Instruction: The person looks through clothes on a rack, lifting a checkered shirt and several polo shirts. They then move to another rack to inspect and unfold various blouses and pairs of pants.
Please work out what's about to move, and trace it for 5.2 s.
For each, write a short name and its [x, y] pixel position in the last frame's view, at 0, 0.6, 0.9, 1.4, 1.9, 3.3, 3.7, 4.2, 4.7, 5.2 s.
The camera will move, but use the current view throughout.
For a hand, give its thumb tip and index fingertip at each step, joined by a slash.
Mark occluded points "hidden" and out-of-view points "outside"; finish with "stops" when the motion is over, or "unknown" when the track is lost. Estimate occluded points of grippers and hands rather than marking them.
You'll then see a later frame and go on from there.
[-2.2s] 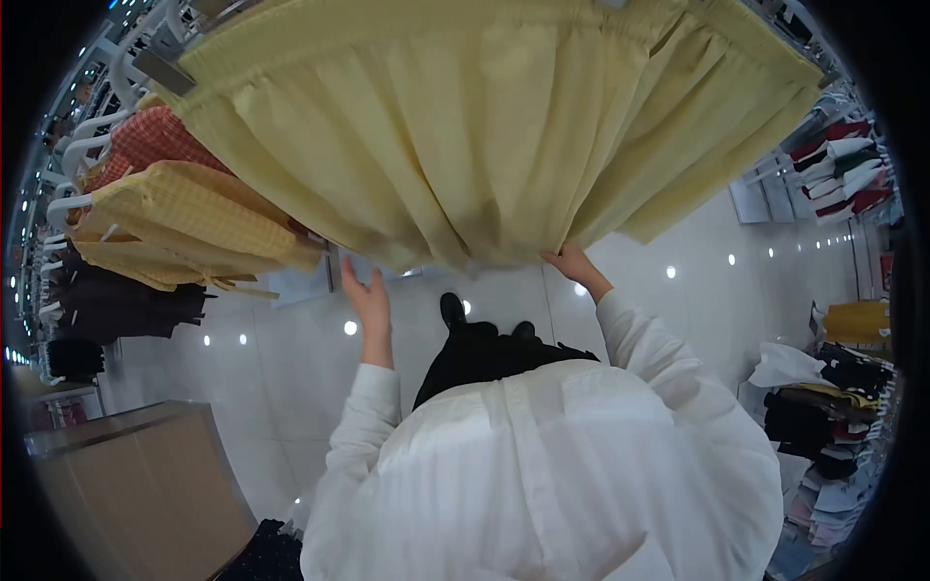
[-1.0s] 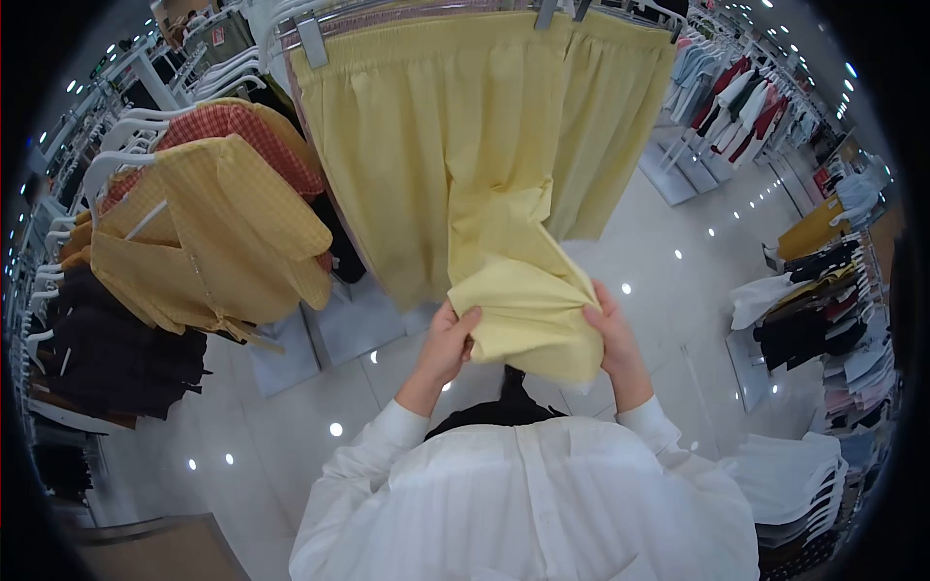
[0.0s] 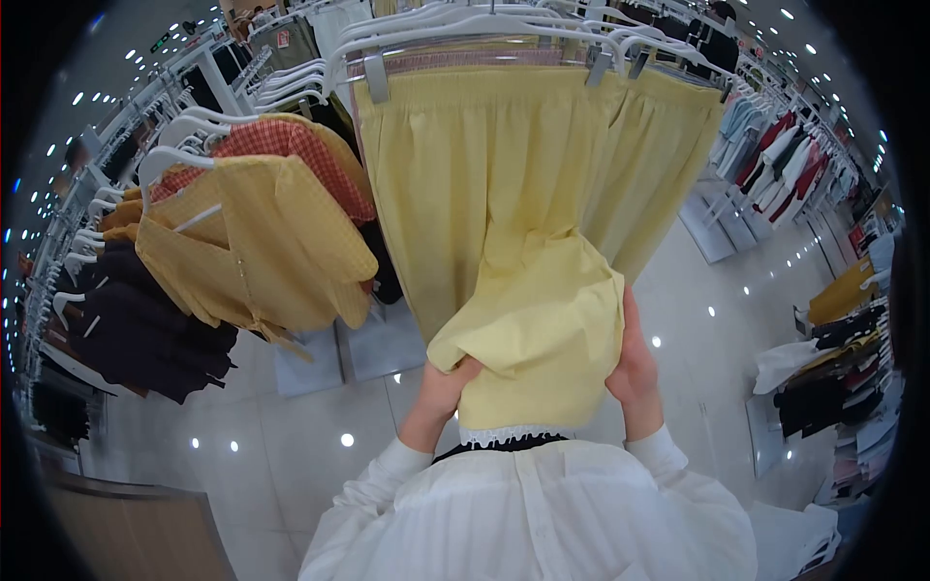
yellow lace-hem pants on hanger: [487, 232] [499, 188] [504, 189] [490, 186] [472, 185] [532, 150] [536, 148] [534, 151] [526, 141] [526, 141]
left hand: [479, 357]/[479, 331] [560, 275]/[554, 259] [573, 256]/[563, 243] [541, 241]/[533, 230] [490, 243]/[486, 236] [563, 119]/[544, 82] [555, 88]/[522, 66] [566, 106]/[536, 76] [627, 104]/[599, 73] [625, 124]/[603, 84]
right hand: [628, 338]/[619, 280] [672, 253]/[653, 221] [661, 240]/[650, 203] [638, 233]/[628, 197] [601, 216]/[587, 200] [698, 140]/[711, 124] [686, 139]/[695, 120] [709, 129]/[722, 116] [740, 101]/[751, 90] [660, 45]/[646, 24]

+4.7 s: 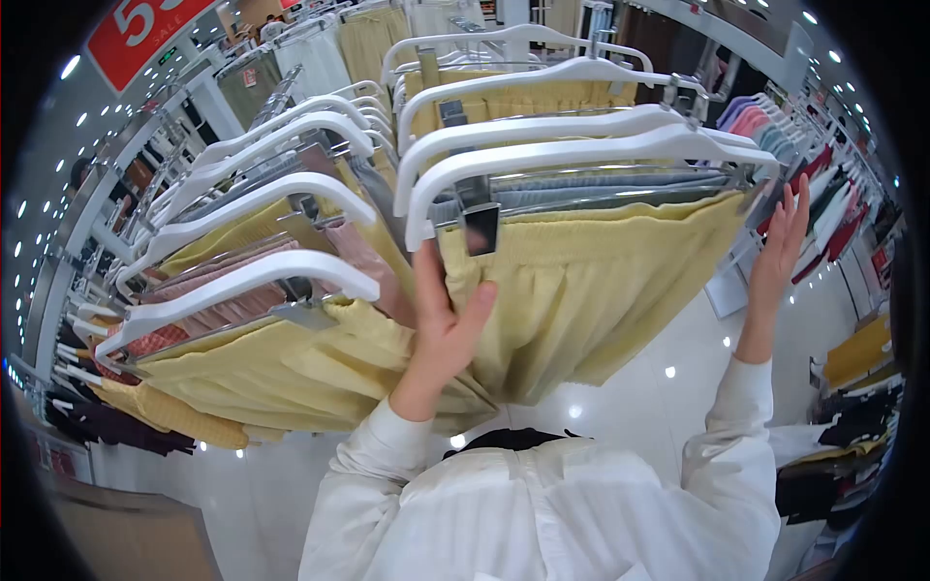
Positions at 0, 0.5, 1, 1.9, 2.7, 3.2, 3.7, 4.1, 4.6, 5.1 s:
yellow lace-hem pants on hanger: [305, 370] [305, 370] [305, 370] [329, 380] [325, 372] [342, 363] [281, 373] stops
pink pants on hanger: hidden hidden hidden hidden [439, 369] [619, 406] [746, 360] [766, 306] [772, 245] [592, 133]
yellow pants on hanger: [581, 298] [581, 298] [581, 298] [581, 298] [581, 298] [581, 298] [581, 298] [581, 298] [588, 306] [596, 314]
blue-gray pants on hanger: [603, 189] [603, 189] [603, 189] [603, 189] [603, 189] [603, 189] [603, 189] [603, 189] [696, 221] [693, 214]
left hand: [489, 284]/[436, 217] [468, 340]/[423, 260] [234, 364]/[218, 339] [274, 321]/[242, 286] [281, 349]/[237, 295] [289, 322]/[231, 257] [567, 398]/[547, 348] [656, 226]/[654, 167] [696, 250]/[662, 177] [678, 251]/[657, 188]
right hand: [781, 211]/[806, 186] [523, 168]/[436, 115] [256, 155]/[256, 138] [222, 142]/[238, 122] [471, 330]/[438, 242] [822, 401]/[833, 375] [864, 323]/[870, 322] [862, 244]/[868, 241] [792, 145]/[798, 138] [659, 98]/[672, 92]

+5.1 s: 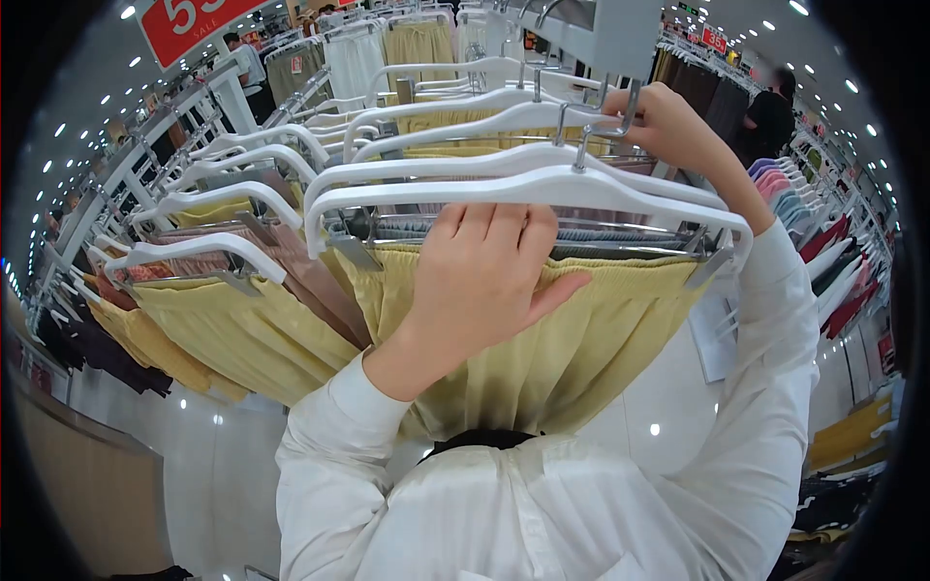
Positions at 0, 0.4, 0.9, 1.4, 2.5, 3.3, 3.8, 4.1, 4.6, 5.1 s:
pink pants on hanger: [538, 163] [476, 147] [480, 153] [506, 169] [506, 169] [559, 319] [600, 393] [614, 498] [539, 179] [539, 179]
yellow pants on hanger: [530, 341] [531, 324] [507, 307] [510, 305] [463, 306] [432, 337] [525, 342] [539, 357] [527, 368] [521, 427]
blue-gray pants on hanger: [581, 240] [593, 235] [576, 224] [513, 199] [464, 438] [465, 431] [523, 464] [577, 479] [592, 455] [537, 263]
left hand: [570, 278]/[541, 210] [573, 259]/[539, 204] [531, 256]/[531, 201] [413, 299]/[397, 275] [439, 414]/[442, 404] [427, 457]/[422, 437] [550, 459]/[523, 427] [581, 461]/[582, 450] [551, 493]/[552, 488] [580, 491]/[579, 487]
right hand: [597, 127]/[620, 123] [570, 123]/[562, 117] [583, 110]/[571, 93] [631, 321]/[632, 288] [587, 385]/[594, 359] [614, 292]/[605, 300] [582, 418]/[576, 389] [605, 419]/[596, 412] [618, 405]/[613, 394] [673, 258]/[670, 214]

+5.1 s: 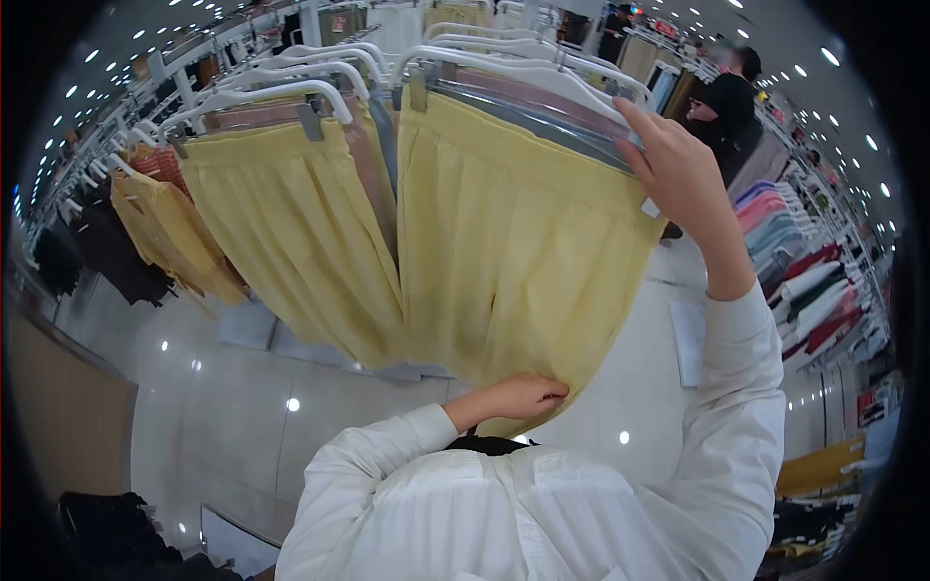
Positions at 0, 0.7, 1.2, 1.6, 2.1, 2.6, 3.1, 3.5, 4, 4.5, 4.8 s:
yellow pants on hanger: [516, 247] [590, 260] [711, 292] [712, 292] [689, 223] [589, 135] [555, 135] [544, 131] [515, 107] stops
blue-gray pants on hanger: [538, 128] [538, 128] [577, 170] [560, 149] [536, 140] [519, 134] [498, 125] [507, 128] [497, 162] [500, 192] [508, 212]
left hand: [557, 402]/[556, 401] [446, 198]/[463, 184] [544, 136]/[539, 107] [522, 127]/[513, 93] [525, 142]/[516, 111] [530, 143]/[528, 110] [525, 148]/[522, 115] [528, 145]/[527, 115] [432, 136]/[403, 113] [425, 196]/[402, 170] [428, 275]/[420, 264]
right hand: [632, 135]/[628, 105] [743, 191]/[740, 172] [812, 276]/[815, 256] [807, 248]/[807, 227] [722, 125]/[718, 108] [610, 81]/[604, 70] [598, 85]/[602, 78] [592, 83]/[587, 78] [633, 175]/[663, 159] [585, 238]/[597, 231] [569, 299]/[573, 300]

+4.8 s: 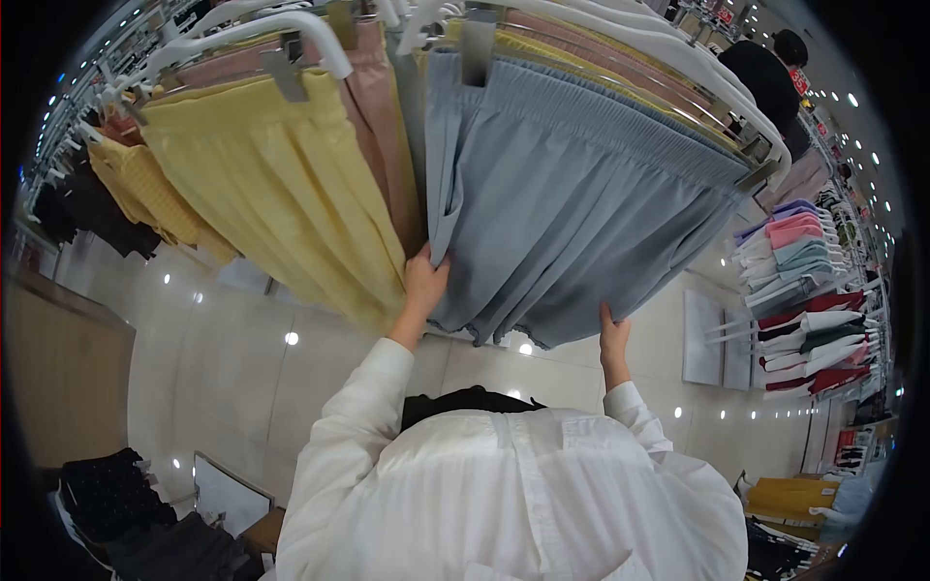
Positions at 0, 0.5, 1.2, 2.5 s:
blue-gray pants on hanger: [559, 203] [527, 250] stops
left hand: [448, 256]/[440, 240] [339, 328]/[342, 314] [256, 385]/[261, 379] [177, 335]/[182, 323]
right hand: [603, 302]/[605, 301] [550, 373]/[558, 371] [335, 329]/[333, 321] [230, 305]/[232, 296]

